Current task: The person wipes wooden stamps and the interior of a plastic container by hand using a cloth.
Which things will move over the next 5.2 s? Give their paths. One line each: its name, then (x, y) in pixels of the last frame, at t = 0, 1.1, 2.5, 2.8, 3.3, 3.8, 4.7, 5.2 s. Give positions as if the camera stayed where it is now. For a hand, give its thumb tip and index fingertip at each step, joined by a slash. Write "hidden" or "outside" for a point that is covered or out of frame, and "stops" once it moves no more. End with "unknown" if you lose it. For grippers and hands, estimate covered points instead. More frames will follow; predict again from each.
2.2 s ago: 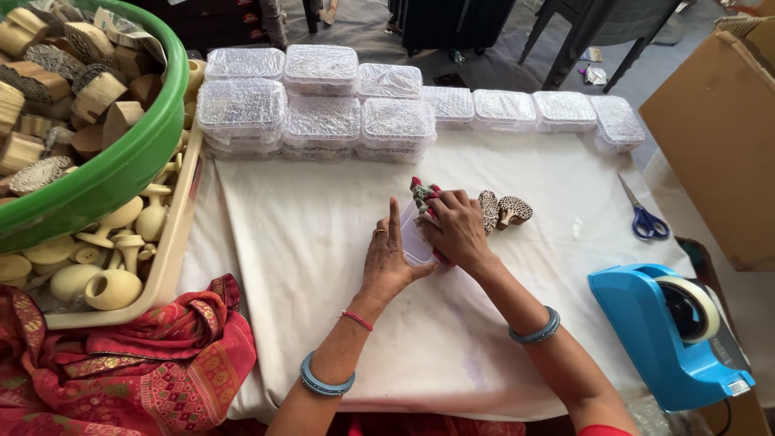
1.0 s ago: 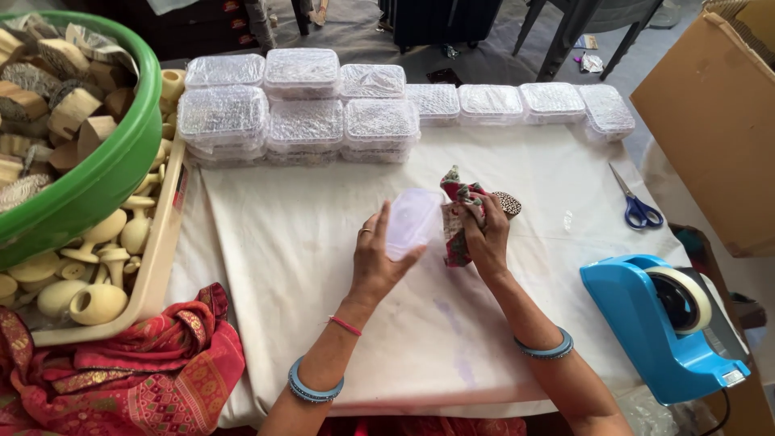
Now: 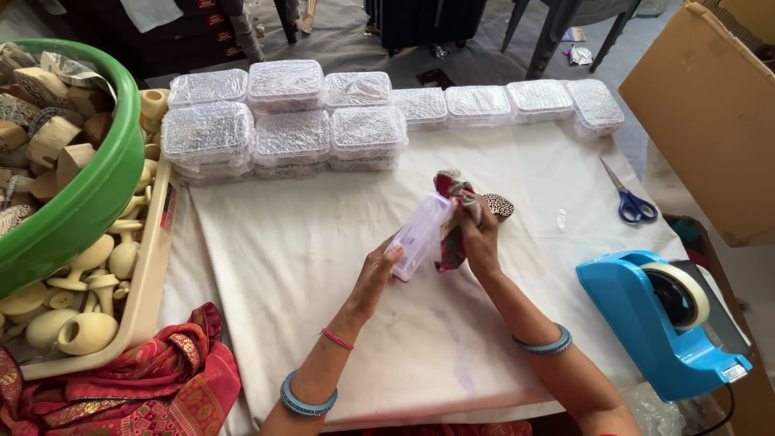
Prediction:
clear plastic container with hinged lid: (419, 235) (431, 245) (412, 258) (414, 262) (414, 251) (422, 271) (418, 262) (411, 257)
red and green patterned wiping cloth: (455, 212) (461, 218) (444, 241) (438, 242) (445, 241) (443, 233) stops
left hand: (397, 245)/(411, 229) (409, 254)/(419, 236) (436, 282)/(395, 217) (437, 279)/(418, 239) (429, 270)/(416, 238) (436, 306)/(425, 242) (428, 287)/(419, 246) (422, 282)/(412, 249)
right hand: (460, 211)/(457, 196) (463, 206)/(458, 202) (436, 246)/(445, 228) (434, 248)/(441, 231) (446, 226)/(434, 226) (440, 233)/(441, 225) (442, 232)/(441, 225) (435, 238)/(438, 229)

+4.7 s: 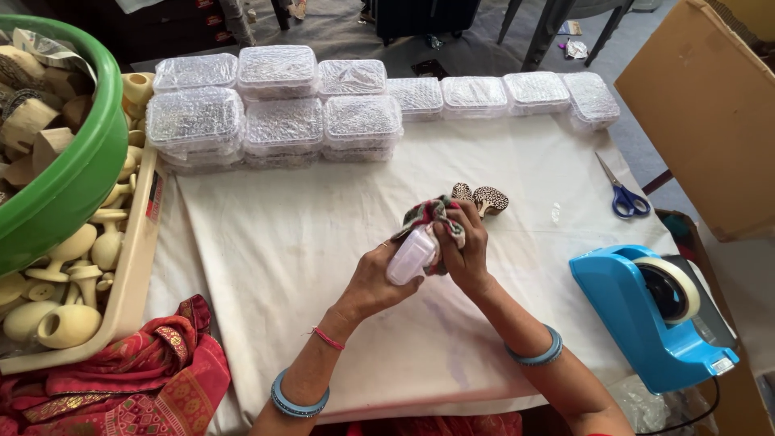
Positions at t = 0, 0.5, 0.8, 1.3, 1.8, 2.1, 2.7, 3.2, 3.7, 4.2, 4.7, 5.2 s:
clear plastic container with hinged lid: (413, 253) (406, 248) (411, 248) (407, 249) (400, 239) (389, 225) (382, 223) (381, 227) (388, 238) stops
red and green patterned wiping cloth: (437, 222) (434, 223) (439, 221) (429, 224) (432, 211) (391, 235) (394, 246) (399, 235) (409, 229) (409, 227) (416, 215) (418, 223)
left hand: (423, 279)/(414, 237) (417, 274)/(408, 240) (417, 275)/(409, 241) (426, 273)/(412, 235) (419, 258)/(406, 234) (386, 232)/(392, 238) (377, 230)/(385, 225) (375, 233)/(382, 225) (387, 241)/(397, 239) (396, 245)/(401, 247) (386, 239)/(395, 235) (385, 238)/(394, 242)
right hand: (438, 223)/(438, 216) (431, 230)/(435, 220) (437, 220)/(439, 215) (430, 234)/(432, 225) (431, 216)/(432, 208) (397, 272)/(394, 250) (396, 269)/(391, 241) (402, 263)/(400, 237) (408, 253)/(411, 232) (411, 250)/(411, 226) (417, 240)/(418, 220) (416, 237)/(414, 218)

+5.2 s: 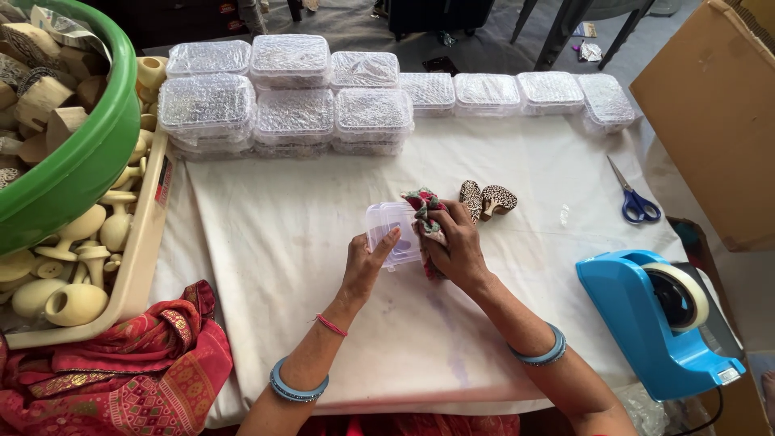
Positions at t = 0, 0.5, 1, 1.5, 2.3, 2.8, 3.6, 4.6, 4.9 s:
clear plastic container with hinged lid: (398, 235) (398, 229) (400, 228) (404, 224) (411, 231) (411, 219) (421, 225) (414, 233) (413, 234)
red and green patterned wiping cloth: (429, 219) (434, 201) (427, 203) (461, 221) (407, 221) (453, 223) (468, 232) (457, 224) (451, 223)
left hand: (395, 234)/(404, 238) (398, 236)/(402, 220) (409, 248)/(410, 226) (400, 245)/(402, 215) (416, 257)/(405, 226) (414, 251)/(405, 225) (422, 264)/(416, 228) (423, 255)/(410, 225) (423, 256)/(407, 226)
right hand: (426, 233)/(425, 214) (434, 230)/(436, 212) (428, 231)/(432, 212) (448, 211)/(450, 202) (422, 252)/(416, 230) (444, 228)/(444, 196) (457, 238)/(457, 191) (444, 242)/(441, 199) (441, 243)/(440, 204)

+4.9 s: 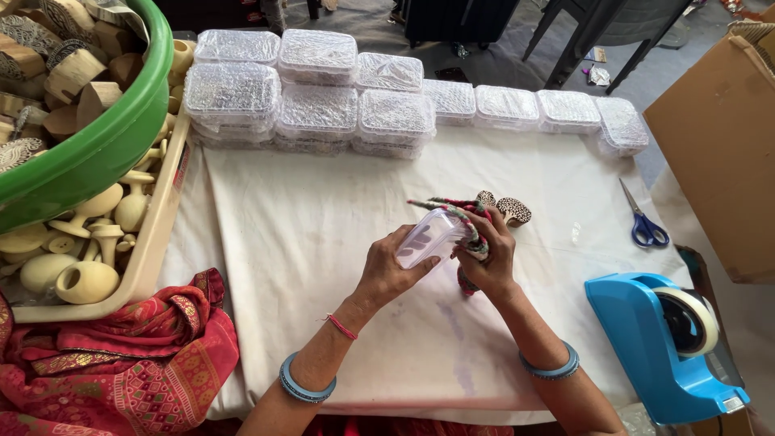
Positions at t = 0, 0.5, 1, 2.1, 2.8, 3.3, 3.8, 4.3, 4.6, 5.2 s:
clear plastic container with hinged lid: (431, 239) (430, 238) (432, 238) (428, 248) (416, 239) (419, 238) (403, 228) (403, 233) (408, 233) (410, 230)
red and green patterned wiping cloth: (470, 230) (470, 230) (473, 232) (454, 232) (455, 230) (467, 225) (396, 250) (454, 248) (450, 239) (451, 242)
left hand: (440, 260)/(425, 230) (441, 260)/(427, 234) (442, 260)/(428, 233) (436, 266)/(427, 229) (409, 232)/(414, 217) (417, 235)/(407, 210) (382, 218)/(383, 205) (380, 215)/(372, 195) (410, 230)/(370, 191) (415, 235)/(381, 193)
right hand: (458, 250)/(461, 211) (455, 249)/(458, 207) (459, 247)/(460, 204) (447, 247)/(448, 217) (442, 249)/(446, 208) (454, 236)/(464, 211) (417, 281)/(397, 256) (432, 255)/(440, 233) (432, 257)/(449, 235) (436, 251)/(442, 232)

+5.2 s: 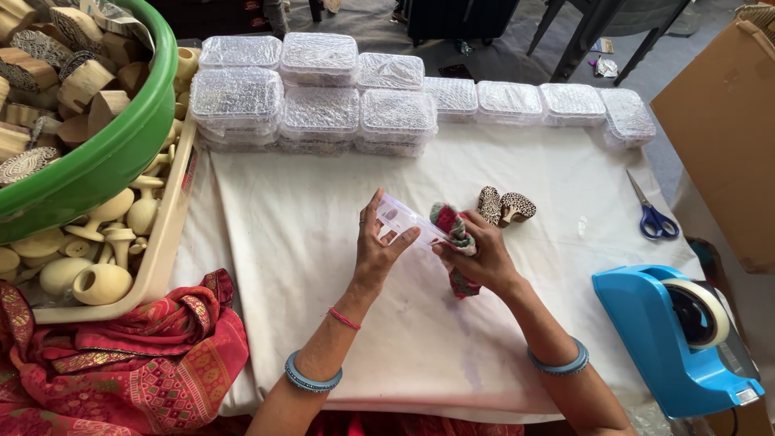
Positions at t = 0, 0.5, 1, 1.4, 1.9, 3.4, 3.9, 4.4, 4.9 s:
clear plastic container with hinged lid: (412, 226) (434, 227) (431, 247) (434, 243) (427, 255) (455, 275) (452, 273) stops
red and green patterned wiping cloth: (453, 237) (485, 219) (487, 219) (499, 214) (434, 232) (456, 233) (450, 235) (447, 243) (453, 237)
left hand: (417, 232)/(384, 190) (423, 247)/(399, 189) (416, 238)/(412, 198) (401, 218)/(414, 221) (405, 222)/(425, 218) (434, 248)/(447, 236) (433, 246)/(446, 243) (427, 241)/(442, 248) (423, 239)/(443, 240)
right hand: (438, 247)/(443, 228) (474, 212)/(478, 199) (477, 215)/(487, 198) (501, 211)/(515, 192) (435, 249)/(430, 208) (461, 236)/(459, 212) (453, 237)/(451, 215) (443, 245)/(439, 225) (453, 238)/(449, 222)

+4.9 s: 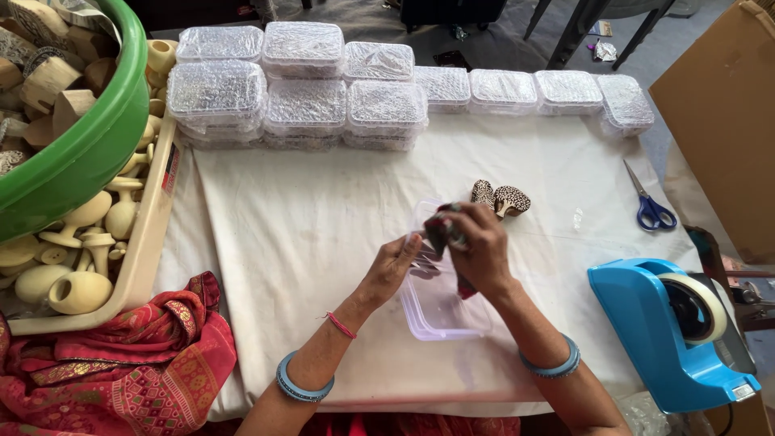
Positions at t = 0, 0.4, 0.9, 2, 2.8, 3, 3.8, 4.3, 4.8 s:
red and green patterned wiping cloth: (446, 234) (432, 250) (454, 242) (451, 235) (438, 239) (437, 241) (433, 247) (436, 243) (438, 242)
left hand: (415, 236)/(436, 236) (416, 239)/(435, 250) (401, 227)/(423, 222) (410, 232)/(428, 222) (411, 233)/(424, 219) (410, 233)/(425, 219) (402, 228)/(424, 221) stops
right hand: (446, 234)/(442, 218) (429, 258)/(423, 233) (447, 236)/(454, 228) (448, 229)/(448, 212) (431, 242)/(433, 225) (430, 246)/(430, 228) (423, 256)/(415, 235) (429, 247)/(429, 226) (429, 246)/(430, 225)

